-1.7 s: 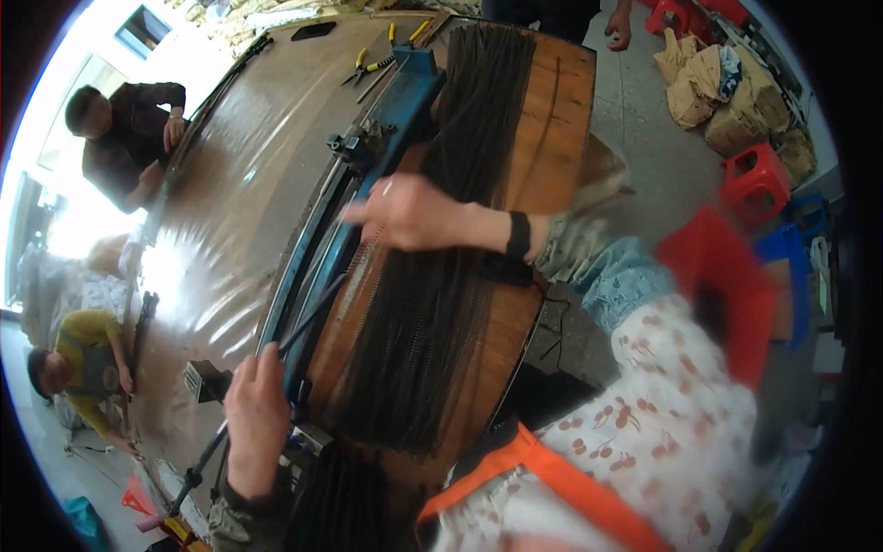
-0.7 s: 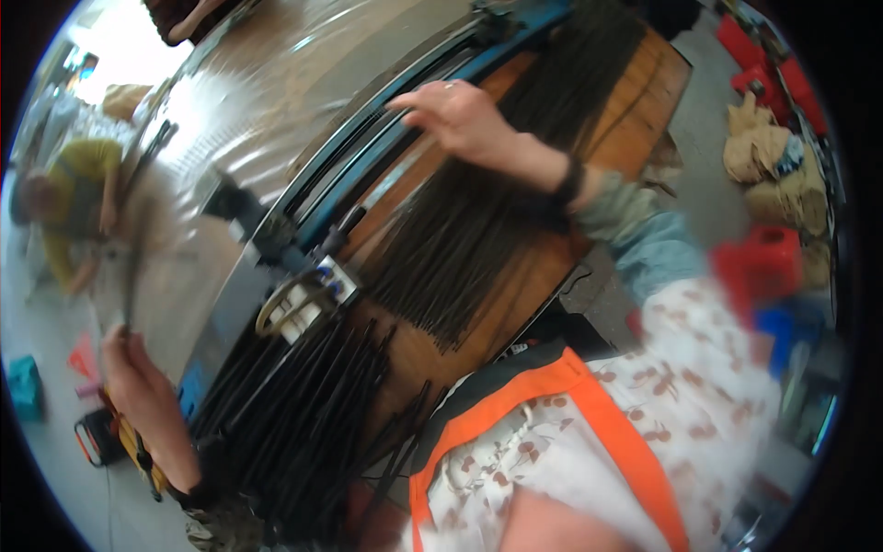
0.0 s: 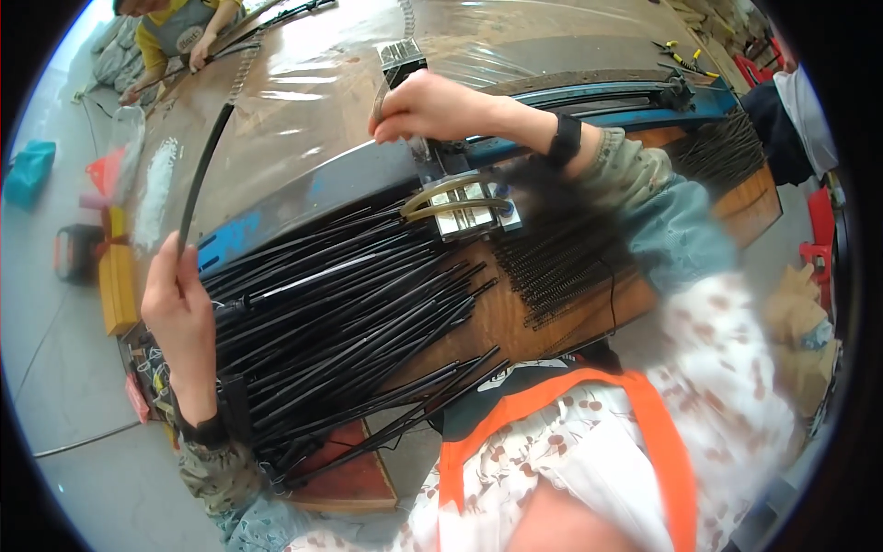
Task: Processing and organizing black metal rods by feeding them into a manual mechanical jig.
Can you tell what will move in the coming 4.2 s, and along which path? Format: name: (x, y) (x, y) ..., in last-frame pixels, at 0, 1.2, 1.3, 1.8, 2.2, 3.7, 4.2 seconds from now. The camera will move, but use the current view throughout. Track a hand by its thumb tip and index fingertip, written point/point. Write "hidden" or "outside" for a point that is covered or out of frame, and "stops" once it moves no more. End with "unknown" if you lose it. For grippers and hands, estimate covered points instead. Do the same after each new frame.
black metal rod with fittings: (179, 262) (288, 185) (292, 181) (313, 178) (303, 152) hidden hidden
black metal rod with fittings: hidden hidden hidden hidden hidden (373, 385) (370, 360)
long coil spring: (407, 28) (519, 109) (517, 106) hidden hidden hidden hidden
left hand: (185, 249)/(179, 232) (390, 143)/(380, 145) (392, 140)/(381, 143) (379, 149)/(367, 156) (365, 129)/(359, 132) (404, 366)/(398, 363) (378, 340)/(390, 311)
right hand: (382, 133)/(379, 125) (641, 94)/(638, 86) (635, 100)/(628, 85) (567, 180)/(560, 157) (547, 166)/(538, 150) (527, 308)/(518, 302) (531, 276)/(521, 271)

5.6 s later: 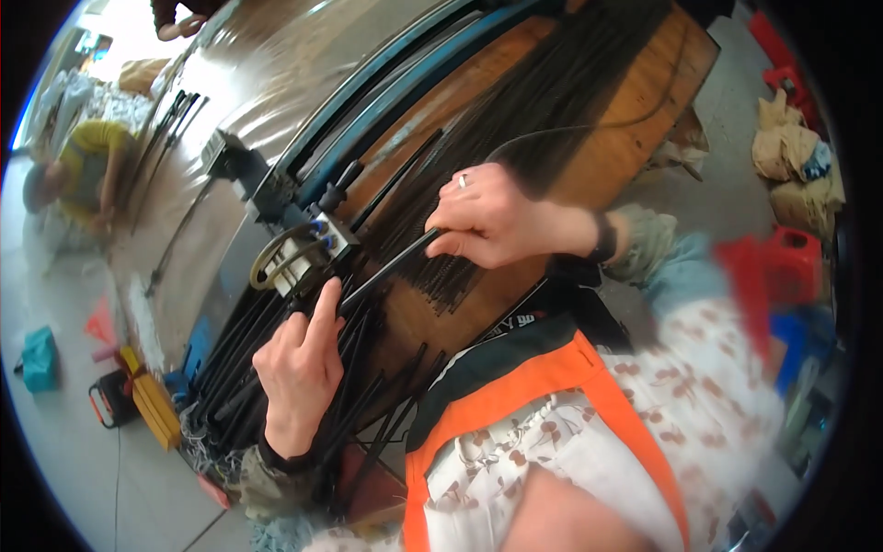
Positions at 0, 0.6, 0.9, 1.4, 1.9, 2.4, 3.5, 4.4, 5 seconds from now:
black metal rod with fittings: (310, 331) (302, 352) (305, 354) (314, 357) (277, 323) (275, 222) (207, 296) (145, 428) (162, 399)
long coil spring: (538, 134) (551, 175) (555, 165) (537, 154) (546, 121) (535, 84) (407, 120) (225, 198) (320, 122)
left hand: (331, 319)/(334, 279) (325, 337)/(323, 298) (329, 339)/(328, 301) (346, 344)/(346, 311) (298, 310)/(298, 291) (275, 235)/(292, 184) (214, 293)/(210, 257) (148, 419)/(131, 402) (172, 372)/(163, 356)
right hand: (430, 256)/(441, 234) (420, 248)/(398, 227) (425, 261)/(399, 244) (433, 269)/(415, 247) (428, 216)/(392, 174) (423, 128)/(405, 79) (384, 151)/(359, 100) (233, 219)/(232, 208) (403, 33)/(401, 34)

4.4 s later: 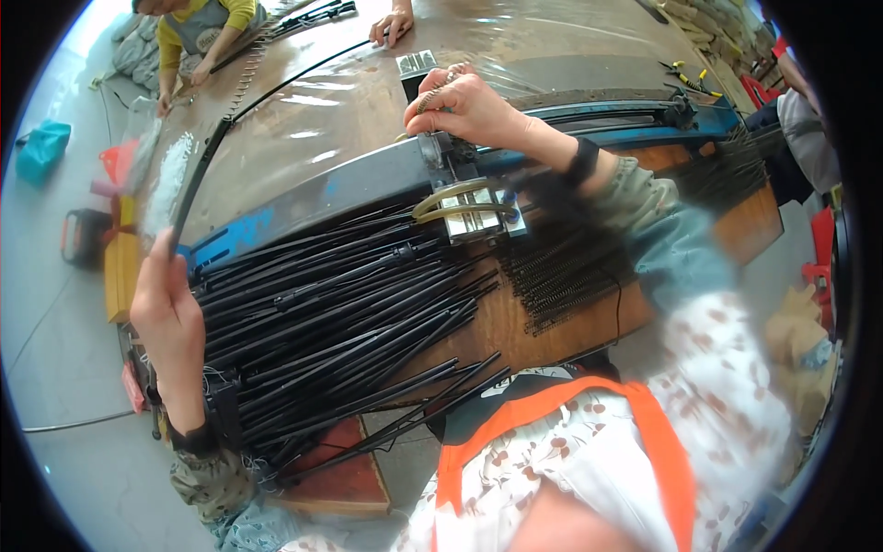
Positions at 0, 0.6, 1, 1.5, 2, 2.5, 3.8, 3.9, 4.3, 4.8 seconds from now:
black metal rod with fittings: (168, 262) (195, 247) (253, 194) (284, 186) (298, 190) (322, 175) (308, 131) stops
long coil spring: (414, 108) (499, 109) (528, 116) (533, 114) (530, 118) hidden hidden hidden hidden hidden
left hand: (171, 256)/(165, 224) (219, 227)/(220, 205) (311, 179)/(315, 165) (361, 157)/(367, 143) (391, 154)/(377, 160) (389, 152)/(377, 157) (389, 272)/(388, 250) (380, 277)/(380, 254) (266, 336)/(258, 314) (296, 327)/(298, 300)
right hand: (410, 130)/(410, 121) (606, 94)/(604, 94) (651, 103)/(652, 102) (655, 103)/(655, 101) (649, 107)/(648, 102) (593, 191)/(588, 170) (550, 286)/(535, 271) (550, 284)/(535, 268) (530, 274)/(529, 257) (494, 289)/(511, 279)

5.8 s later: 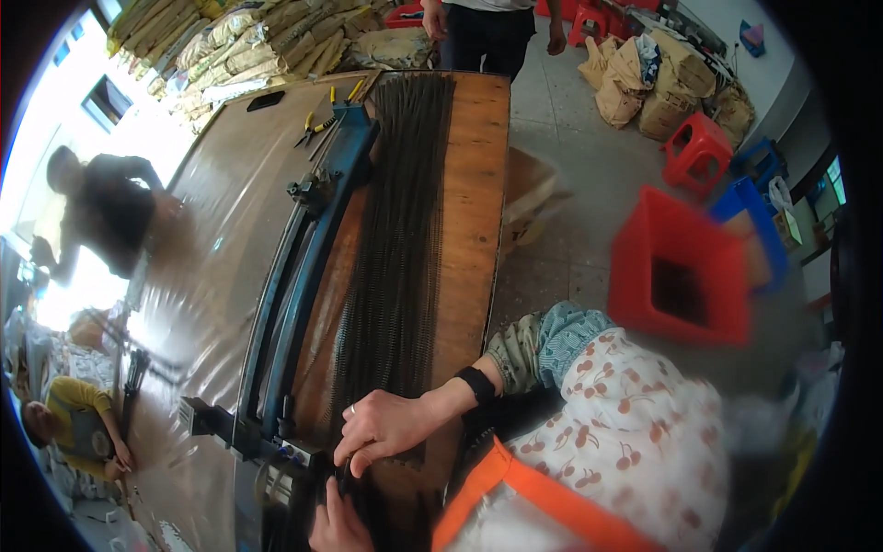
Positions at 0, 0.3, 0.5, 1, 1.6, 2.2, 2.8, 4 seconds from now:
black metal rod with fittings: (335, 517) (328, 521) (332, 520) (294, 478) (240, 436) (240, 473) (225, 514) outside
long coil spring: (375, 373) (383, 362) (385, 365) (357, 339) (374, 235) (380, 262) (347, 298) (155, 429)
left hand: (346, 498)/(333, 480) (344, 499)/(333, 480) (344, 483)/(338, 463) (309, 447)/(302, 428) (265, 394)/(263, 371) (259, 439)/(256, 408) (238, 477)/(231, 442) outside
right hand: (359, 476)/(339, 461) (360, 456)/(340, 453) (354, 447)/(346, 433) (345, 400)/(302, 400) (352, 233)/(337, 212) (353, 325)/(341, 310) (314, 359)/(281, 337) (227, 404)/(223, 405)

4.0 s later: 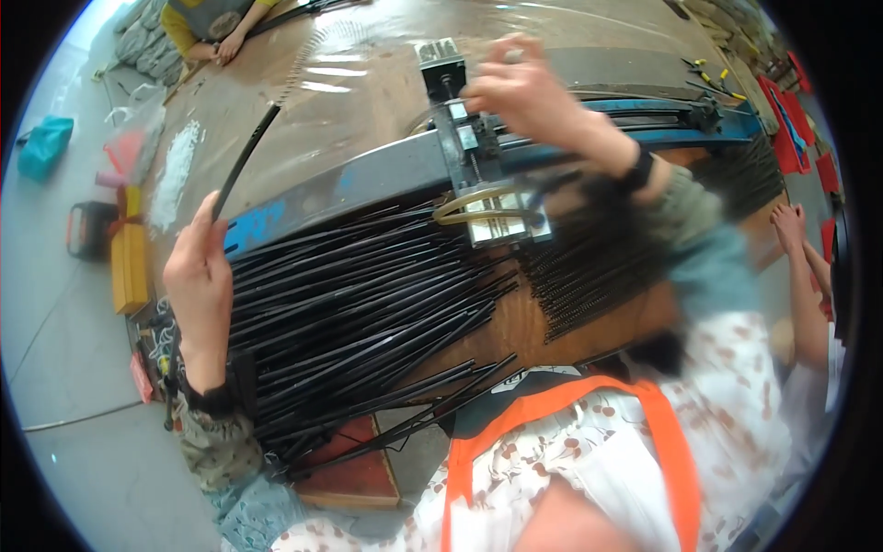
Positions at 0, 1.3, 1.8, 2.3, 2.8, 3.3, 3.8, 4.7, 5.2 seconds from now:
black metal rod with fittings: (200, 248) (299, 188) (314, 182) (286, 85) (286, 85) (286, 85) (286, 85) hidden hidden
black metal rod with fittings: hidden hidden hidden hidden (370, 300) (441, 298) (497, 240) (549, 153) (507, 142)
long coil spring: hidden hidden hidden hidden hidden (606, 242) (647, 236) (700, 187) (689, 174)
left hand: (213, 227)/(211, 191) (402, 139)/(388, 146) (399, 141)/(387, 149) (316, 172)/(318, 167) (404, 297)/(393, 297) (454, 297)/(455, 286) (514, 251)/(519, 237) (559, 167)/(595, 153) (523, 145)/(556, 126)
right hand: (478, 97)/(474, 94) (621, 190)/(620, 171) (570, 192)/(561, 178) (581, 255)/(584, 240) (538, 284)/(542, 271) (549, 264)/(545, 251) (593, 252)/(592, 212) (651, 173)/(655, 149) (626, 174)/(649, 130)

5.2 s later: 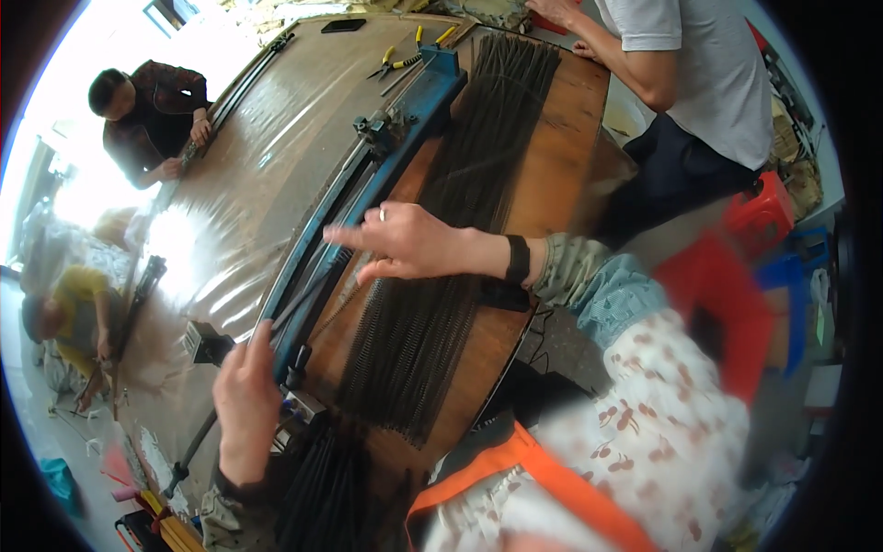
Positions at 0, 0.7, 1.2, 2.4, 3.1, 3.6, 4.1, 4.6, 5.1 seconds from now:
black metal rod with fittings: (246, 373) (248, 390) (253, 389) (276, 346) (273, 335) (282, 334) (265, 347) (125, 454) (192, 516)
long coil spring: (414, 200) (447, 156) (442, 198) (477, 166) (480, 164) (481, 185) (458, 185) (283, 184) (156, 288)
left hand: (262, 354)/(265, 320) (257, 375)/(259, 336) (282, 358)/(284, 326) (302, 322)/(305, 292) (304, 314)/(305, 278) (311, 317)/(313, 279) (289, 323)/(287, 288) (124, 445)/(108, 427) (192, 514)/(176, 500)
right hand: (359, 274)/(328, 232) (386, 184)/(402, 186) (402, 226)/(410, 220) (397, 250)/(375, 215) (391, 245)/(367, 207) (393, 246)/(377, 216) (377, 234)/(360, 209) (332, 237)/(330, 237) (227, 361)/(227, 349)

